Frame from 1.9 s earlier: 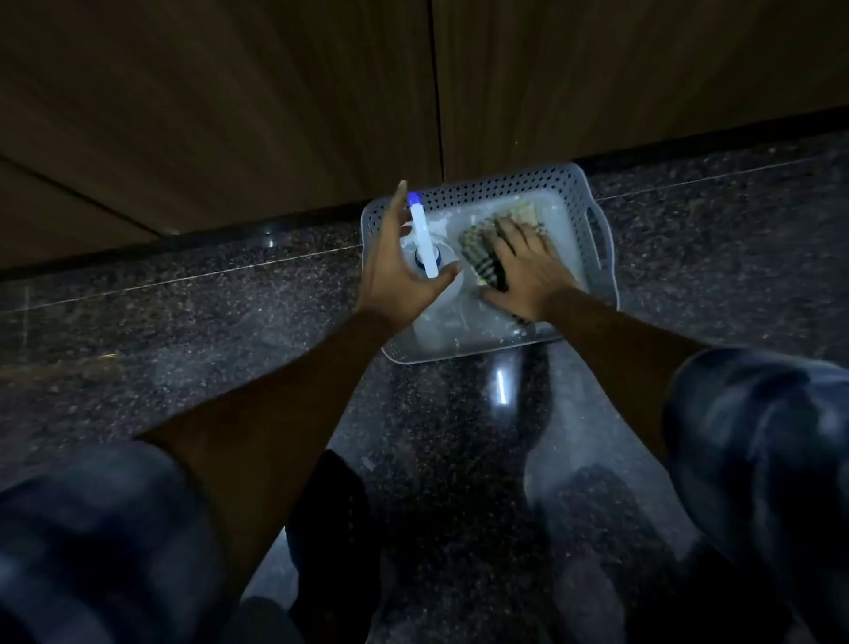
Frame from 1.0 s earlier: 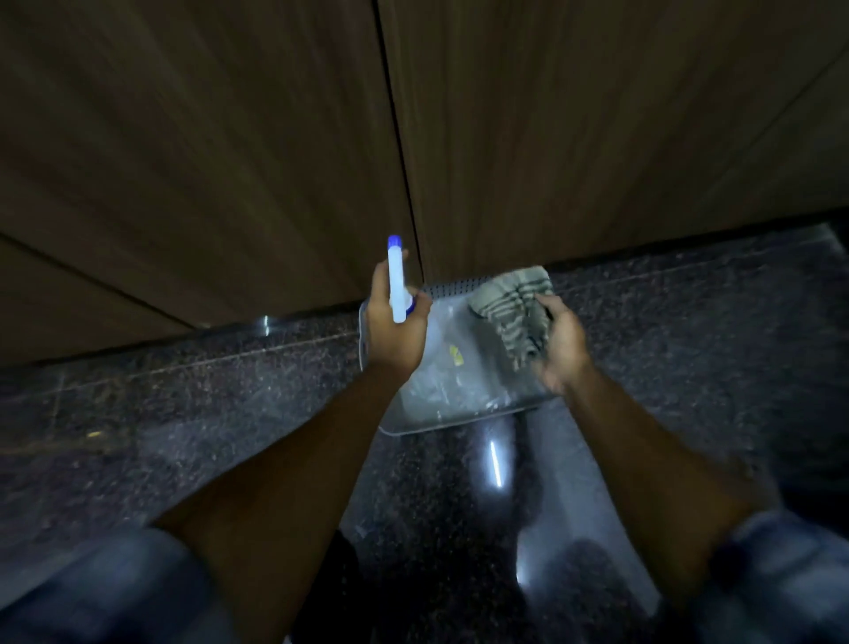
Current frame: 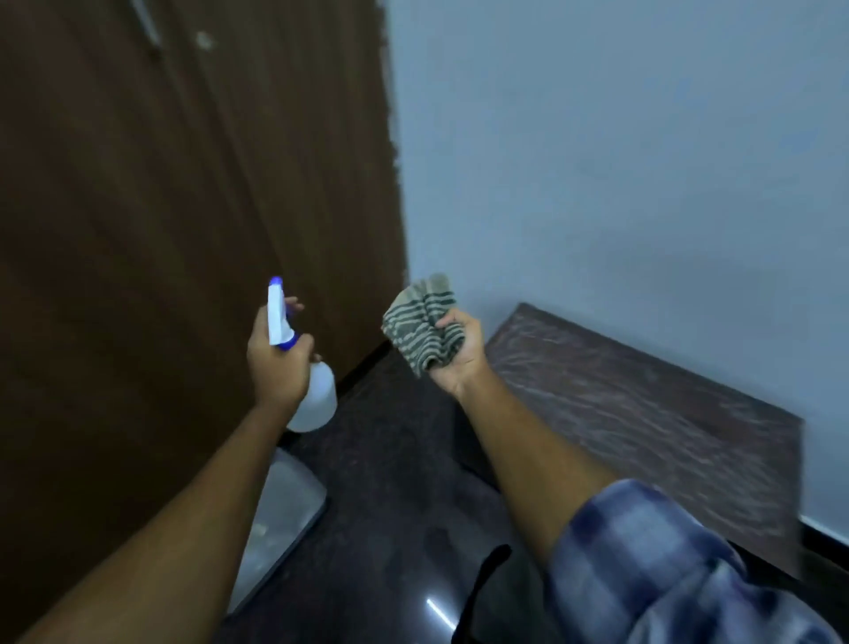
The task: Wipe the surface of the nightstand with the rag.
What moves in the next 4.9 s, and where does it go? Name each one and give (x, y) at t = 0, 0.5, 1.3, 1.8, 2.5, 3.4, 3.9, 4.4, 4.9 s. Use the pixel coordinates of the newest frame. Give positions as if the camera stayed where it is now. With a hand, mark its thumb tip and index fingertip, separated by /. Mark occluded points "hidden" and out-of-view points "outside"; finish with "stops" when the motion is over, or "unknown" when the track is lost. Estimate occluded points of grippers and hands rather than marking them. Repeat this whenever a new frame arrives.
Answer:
white spray bottle with blue nozzle: (299, 365) (488, 365) (486, 372) (483, 365) (462, 359) (454, 347) (463, 347) (434, 387) (423, 380)
striped rag: (422, 324) (662, 354) (688, 366) (644, 357) (593, 350) (548, 325) (533, 321) (559, 374) (501, 366)
left hand: (304, 345)/(297, 295) (499, 348)/(517, 311) (502, 350)/(519, 312) (503, 349)/(517, 337) (493, 340)/(493, 343) (482, 329)/(488, 329) (496, 330)/(491, 331) (468, 368)/(472, 365) (458, 358)/(465, 354)
right hand: (436, 326)/(413, 313) (674, 362)/(647, 342) (704, 363)/(691, 345) (674, 334)/(641, 326) (591, 358)/(599, 335) (538, 333)/(539, 314) (513, 326)/(511, 310) (544, 386)/(544, 361) (502, 381)/(489, 361)

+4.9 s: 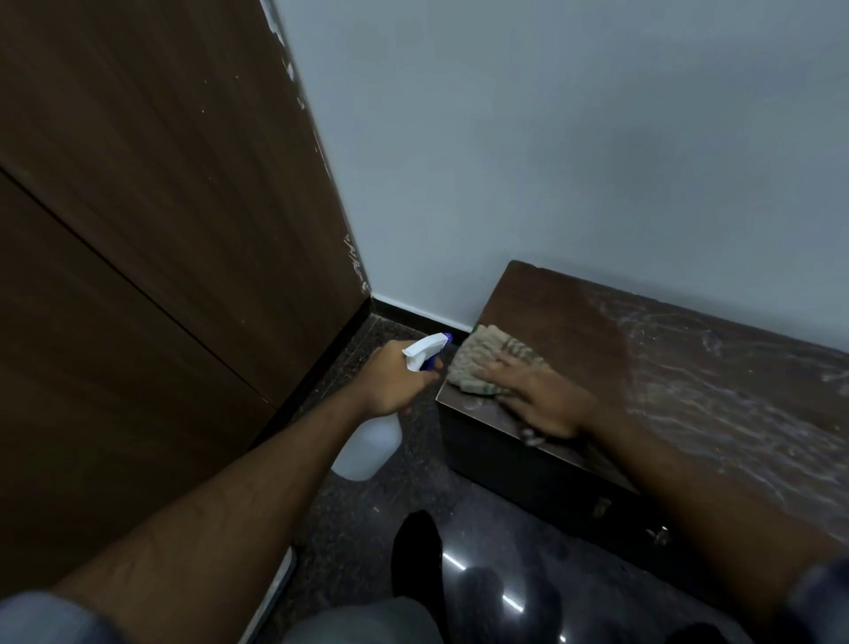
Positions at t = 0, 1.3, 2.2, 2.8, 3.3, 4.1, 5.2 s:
white spray bottle with blue nozzle: (382, 420) (367, 466) (533, 353) (495, 334) (535, 353) (589, 354) (703, 386)
striped rag: (497, 370) (531, 387) (663, 390) (620, 305) (637, 362) (748, 341) (834, 378)
left hand: (431, 374)/(441, 365) (411, 421)/(418, 417) (577, 320)/(571, 319) (543, 304)/(541, 301) (594, 331)/(595, 320) (651, 340)/(646, 328) (777, 368)/(779, 359)
right hand: (502, 392)/(478, 362) (521, 408)/(511, 374) (637, 407)/(642, 371) (604, 313)/(606, 285) (615, 386)/(615, 353) (724, 357)/(732, 325) (793, 390)/(801, 358)

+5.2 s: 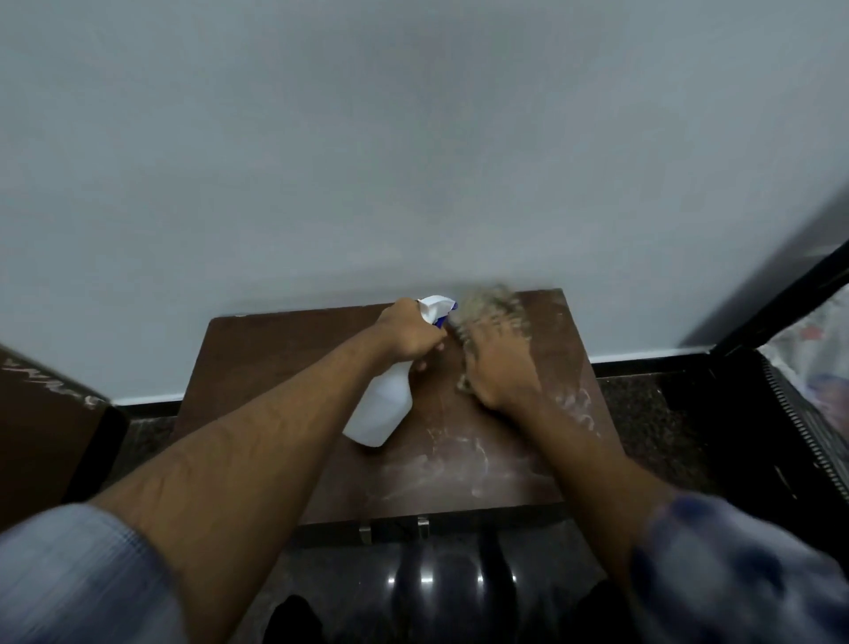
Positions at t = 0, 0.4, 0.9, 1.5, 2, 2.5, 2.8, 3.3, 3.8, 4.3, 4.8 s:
white spray bottle with blue nozzle: (394, 381) (387, 383) (435, 393) (448, 496) (454, 559) (413, 570) (405, 618) (374, 580) (366, 617) (304, 586) (250, 633)
striped rag: (491, 323) (477, 334) (549, 307) (604, 404) (589, 414) (541, 450) (543, 465) (536, 402) (492, 458) (469, 469) (440, 439)
left hand: (435, 342)/(442, 329) (429, 340)/(441, 330) (482, 357)/(489, 347) (491, 448)/(503, 451) (501, 501)/(499, 476) (458, 501)/(465, 499) (452, 545)/(461, 517) (416, 510)/(420, 497) (395, 546)/(412, 543) (336, 519)/(354, 522) (291, 558)/(300, 542)
right hand: (468, 347)/(470, 314) (469, 359)/(462, 326) (532, 321)/(544, 289) (594, 425)/(588, 388) (564, 430)/(570, 387) (543, 477)/(526, 436) (544, 506)/(523, 466) (516, 424)/(514, 388) (466, 493)/(456, 453) (464, 499)/(454, 451) (409, 460)/(412, 415)

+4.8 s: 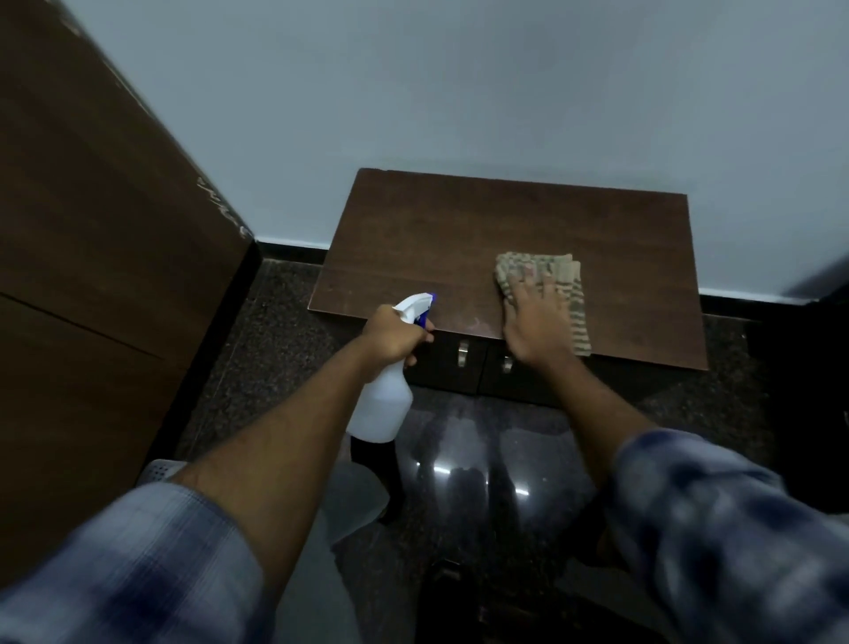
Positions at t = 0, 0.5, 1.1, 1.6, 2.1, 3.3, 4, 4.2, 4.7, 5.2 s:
white spray bottle with blue nozzle: (390, 374) (398, 406) (322, 383) (291, 377) (287, 299) (335, 266) (320, 286) (395, 328) (513, 365) (521, 262)
striped rag: (543, 292) (535, 300) (477, 271) (366, 274) (417, 257) (466, 207) (379, 281) (488, 290) (680, 296) (669, 214)
left hand: (422, 339)/(431, 328) (427, 370)/(437, 343) (340, 340)/(352, 333) (305, 333)/(311, 320) (305, 258)/(320, 243) (363, 225)/(376, 212) (351, 249)/(364, 218) (429, 293)/(450, 254) (557, 330)/(572, 328) (559, 225)/(573, 225)
right hand: (514, 301)/(522, 271) (506, 311)/(510, 283) (460, 282)/(467, 259) (344, 295)/(335, 269) (410, 274)/(404, 250) (440, 230)/(447, 196) (363, 319)/(350, 280) (474, 315)/(468, 285) (636, 314)/(671, 278) (628, 227)/(666, 192)

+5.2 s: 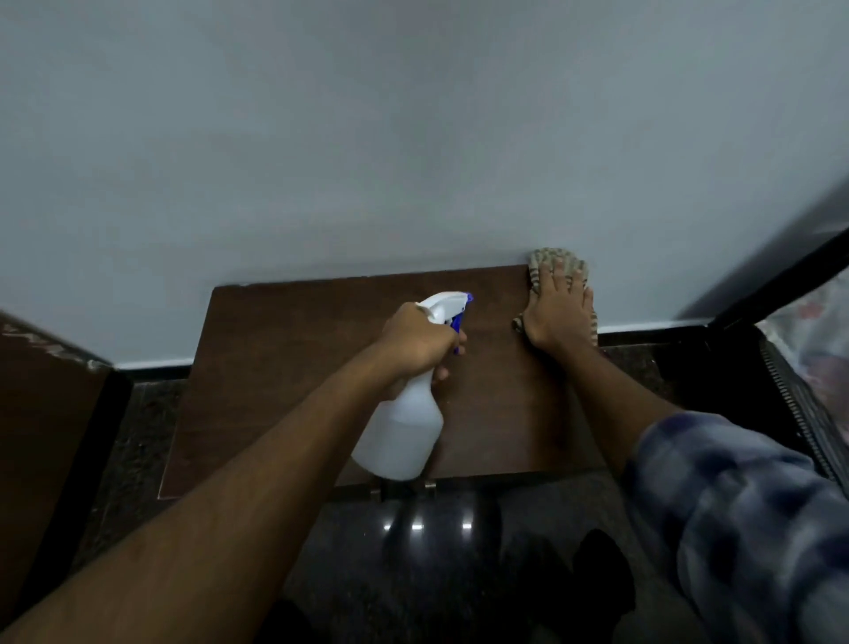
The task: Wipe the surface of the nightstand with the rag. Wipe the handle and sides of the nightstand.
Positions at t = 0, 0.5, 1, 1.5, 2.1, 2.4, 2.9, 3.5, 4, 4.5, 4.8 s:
white spray bottle with blue nozzle: (413, 394) (370, 399) outside outside outside outside outside outside outside outside outside
striped rag: (558, 285) (462, 332) (531, 526) (462, 568) (436, 470) (417, 467) (429, 471) (385, 569) (364, 480) (337, 502) (487, 561)
left hand: (445, 345)/(461, 339) (403, 360)/(416, 336) (344, 631)/(351, 576) (386, 634)/(401, 602) (362, 595)/(374, 569) (358, 590)/(367, 558) (355, 598)/(363, 571) (353, 599)/(351, 576) (317, 602)/(318, 583) (324, 613)/(326, 603) (386, 602)/(395, 573)
right hand: (523, 305)/(550, 263) (439, 355)/(426, 325) (543, 517)/(523, 487) (481, 547)/(460, 530) (453, 476)/(431, 454) (449, 482)/(428, 454) (453, 472)/(433, 458) (405, 536)/(373, 554) (389, 481)/(368, 454) (365, 504)/(341, 487) (502, 529)/(488, 531)

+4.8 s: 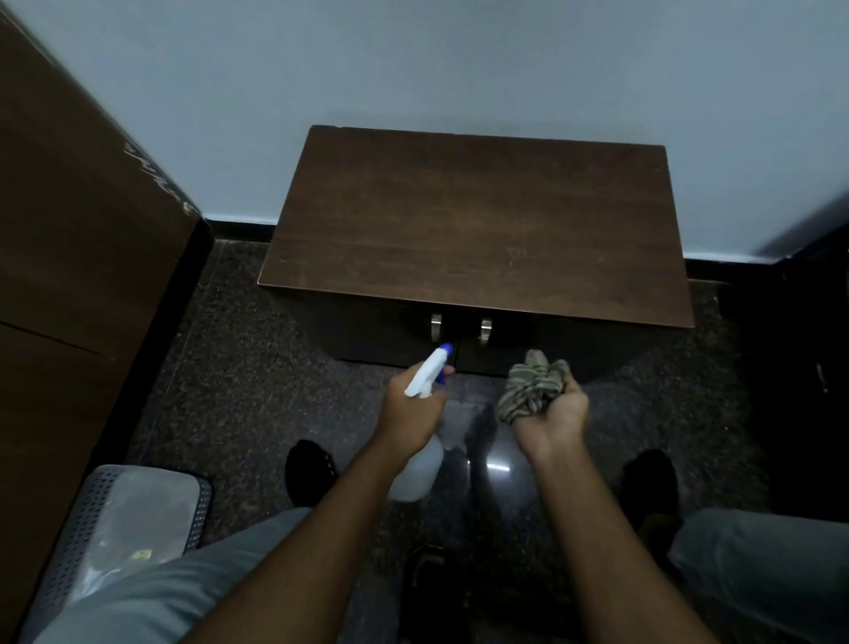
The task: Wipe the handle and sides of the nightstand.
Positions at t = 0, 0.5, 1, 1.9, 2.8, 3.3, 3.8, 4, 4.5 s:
white spray bottle with blue nozzle: (419, 429) (427, 431) (456, 418) (518, 423) (521, 423) (482, 417) (488, 425) (491, 423) (492, 418)
striped rag: (532, 385) (475, 332) (497, 326) (642, 322) (592, 413) (568, 355) (562, 367) (567, 368) (568, 377)
left hand: (439, 397)/(452, 372) (450, 392)/(459, 373) (471, 383)/(473, 350) (536, 395)/(559, 373) (546, 398)/(564, 368) (495, 395)/(512, 373) (506, 404)/(516, 393) (507, 404)/(512, 396) (511, 395)/(521, 369)
right hand: (550, 364)/(539, 358) (527, 329)/(496, 333) (553, 307)/(524, 303) (704, 315)/(667, 302) (602, 411)/(592, 395) (636, 346)/(596, 339) (605, 354)/(575, 335) (601, 361)/(578, 337) (598, 363)/(573, 347)

